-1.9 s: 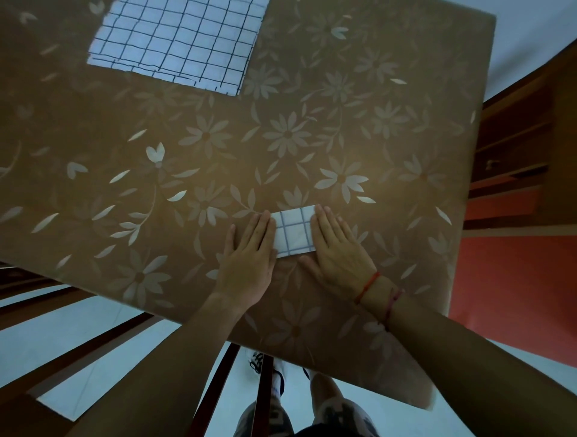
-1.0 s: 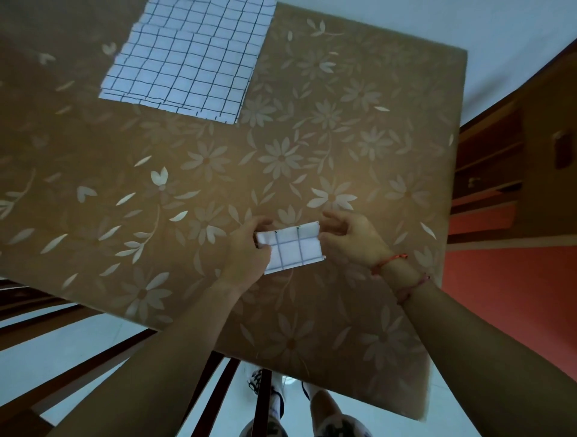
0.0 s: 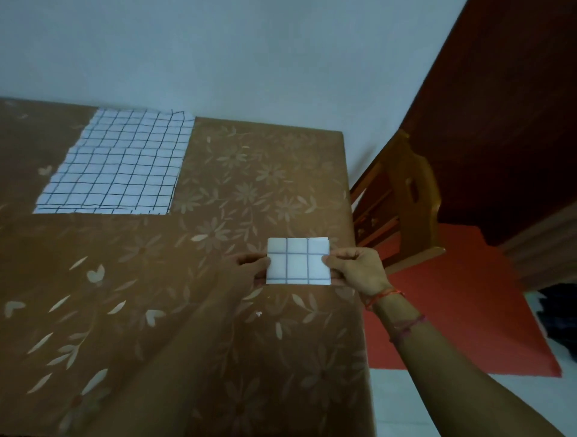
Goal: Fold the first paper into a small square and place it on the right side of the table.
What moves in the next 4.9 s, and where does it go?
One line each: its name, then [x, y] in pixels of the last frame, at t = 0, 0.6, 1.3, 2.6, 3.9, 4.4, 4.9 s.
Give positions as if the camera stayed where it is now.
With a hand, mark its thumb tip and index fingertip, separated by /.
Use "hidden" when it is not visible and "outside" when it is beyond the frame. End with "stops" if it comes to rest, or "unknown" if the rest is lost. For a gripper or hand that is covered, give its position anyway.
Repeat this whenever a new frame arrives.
small folded checked paper: [298, 260] [291, 258] [275, 254] [269, 255] stops
left hand: [268, 261]/[269, 260] [265, 257]/[263, 255] [255, 251]/[254, 249] [248, 263]/[248, 248] [247, 262]/[248, 265] [244, 257]/[246, 262] [243, 257]/[245, 260]
right hand: [325, 259]/[324, 261] [312, 253]/[313, 257] [293, 251]/[294, 253] [256, 267]/[263, 246] unknown

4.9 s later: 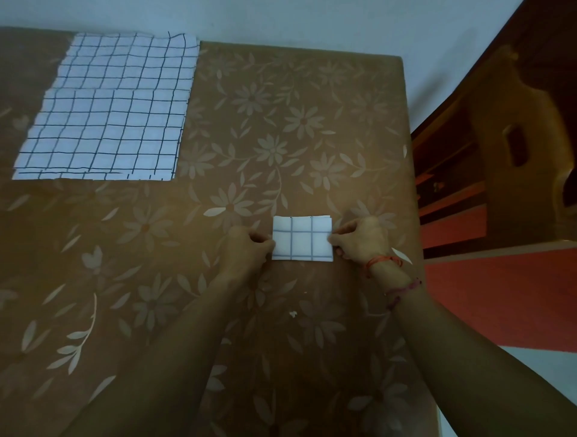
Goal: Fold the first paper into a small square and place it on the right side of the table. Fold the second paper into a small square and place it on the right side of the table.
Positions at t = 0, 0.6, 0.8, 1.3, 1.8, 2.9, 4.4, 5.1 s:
left hand: [270, 240]/[273, 247] [202, 264]/[171, 224] [140, 331]/[100, 249] outside unknown
right hand: [326, 237]/[331, 239] [290, 227]/[305, 189] [239, 268]/[257, 204] [31, 399]/[79, 275] unknown

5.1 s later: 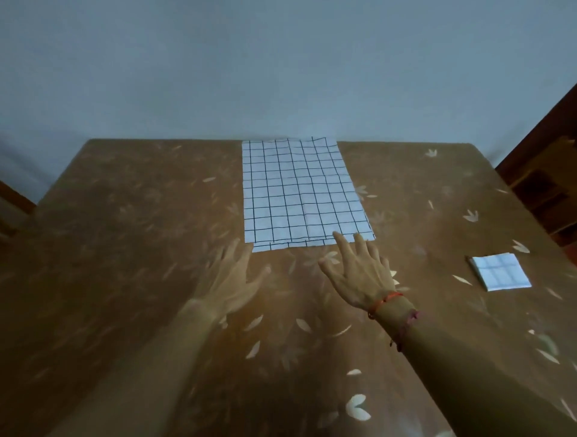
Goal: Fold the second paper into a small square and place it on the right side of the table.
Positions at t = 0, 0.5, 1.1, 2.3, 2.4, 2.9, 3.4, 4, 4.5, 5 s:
white paper with black grid: [303, 206] [303, 206] [302, 209] [295, 222] [297, 231] [289, 286] [279, 366] [279, 379] [279, 365] [282, 363]
left hand: [271, 263]/[253, 239] [270, 236]/[262, 224] [268, 230]/[266, 233] [240, 281]/[244, 266] [228, 285]/[233, 282] [196, 360]/[199, 362] [164, 410]/[152, 431] [195, 354]/[194, 354] [212, 316]/[209, 317] [277, 428]/[273, 381]
right hand: [321, 258]/[335, 231] [331, 241]/[344, 219] [334, 238]/[339, 222] [341, 267]/[340, 267] [352, 279]/[348, 275] [381, 355]/[377, 352] [384, 399]/[388, 394] [376, 393]/[385, 389] [357, 350]/[364, 349] [355, 343]/[365, 342]

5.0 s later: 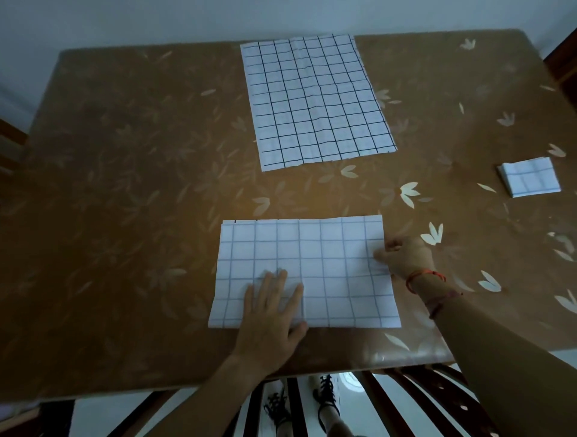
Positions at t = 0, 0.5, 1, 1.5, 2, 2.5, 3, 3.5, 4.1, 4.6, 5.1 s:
white paper with black grid: [303, 272] [304, 272] [301, 272] [302, 272] [304, 275] [303, 276] [302, 272] [304, 279] [305, 275] [319, 270] [319, 275]
left hand: [303, 321]/[297, 285] [302, 317]/[295, 283] [301, 316]/[292, 282] [293, 318]/[285, 288] [279, 362]/[267, 325] [250, 362]/[241, 326] [250, 364]/[241, 329] [308, 346]/[298, 315] [311, 347]/[304, 317] [305, 337]/[298, 305] [325, 346]/[324, 302]
right hand: [374, 251]/[383, 250] [376, 250]/[386, 243] [351, 267]/[361, 245] [304, 360]/[311, 316] [298, 366]/[303, 320] [311, 365]/[323, 319] [381, 395]/[399, 381] [394, 309]/[395, 314] [384, 282]/[393, 294] [393, 270]/[398, 274] [379, 315]/[394, 321]

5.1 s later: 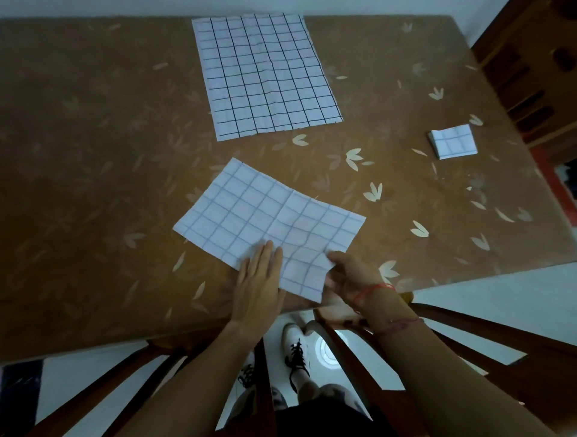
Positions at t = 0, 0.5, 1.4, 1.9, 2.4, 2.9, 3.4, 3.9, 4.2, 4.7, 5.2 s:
white paper with black grid: [270, 227] [269, 245] [260, 223] [253, 218] [252, 213] stops
left hand: [278, 289]/[276, 252] [237, 292]/[266, 261] [210, 249]/[208, 265] [207, 253]/[198, 234] [203, 236]/[196, 224] [208, 242]/[201, 225] [210, 245]/[208, 225] [210, 247]/[206, 222] [211, 248]/[205, 223] [212, 245]/[207, 218] [213, 245]/[209, 218]
right hand: [323, 257]/[335, 260] [345, 246]/[349, 239] [305, 211]/[304, 209] [298, 225]/[302, 224] [296, 213]/[303, 213] [297, 214]/[304, 211] [297, 214]/[304, 212] [247, 247]/[250, 223] [225, 285]/[234, 250] [291, 266]/[306, 237] [292, 243]/[302, 228]

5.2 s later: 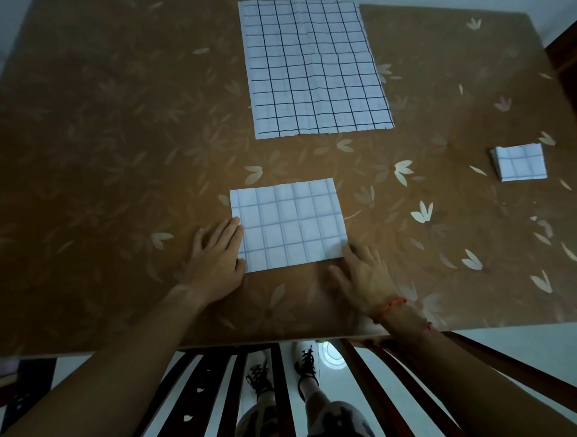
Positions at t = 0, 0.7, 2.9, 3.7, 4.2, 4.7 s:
white paper with black grid: [288, 224] [289, 224] [289, 275] [283, 256] stops
left hand: [244, 255]/[241, 224] [243, 258]/[240, 228] [253, 306]/[255, 295] [240, 263]/[241, 265] [239, 255]/[241, 239] [240, 258]/[244, 236]
right hand: [332, 265]/[341, 246] [341, 223]/[345, 226] [330, 292]/[332, 284] [317, 266]/[325, 266] [317, 253]/[330, 270] [313, 248]/[326, 263]

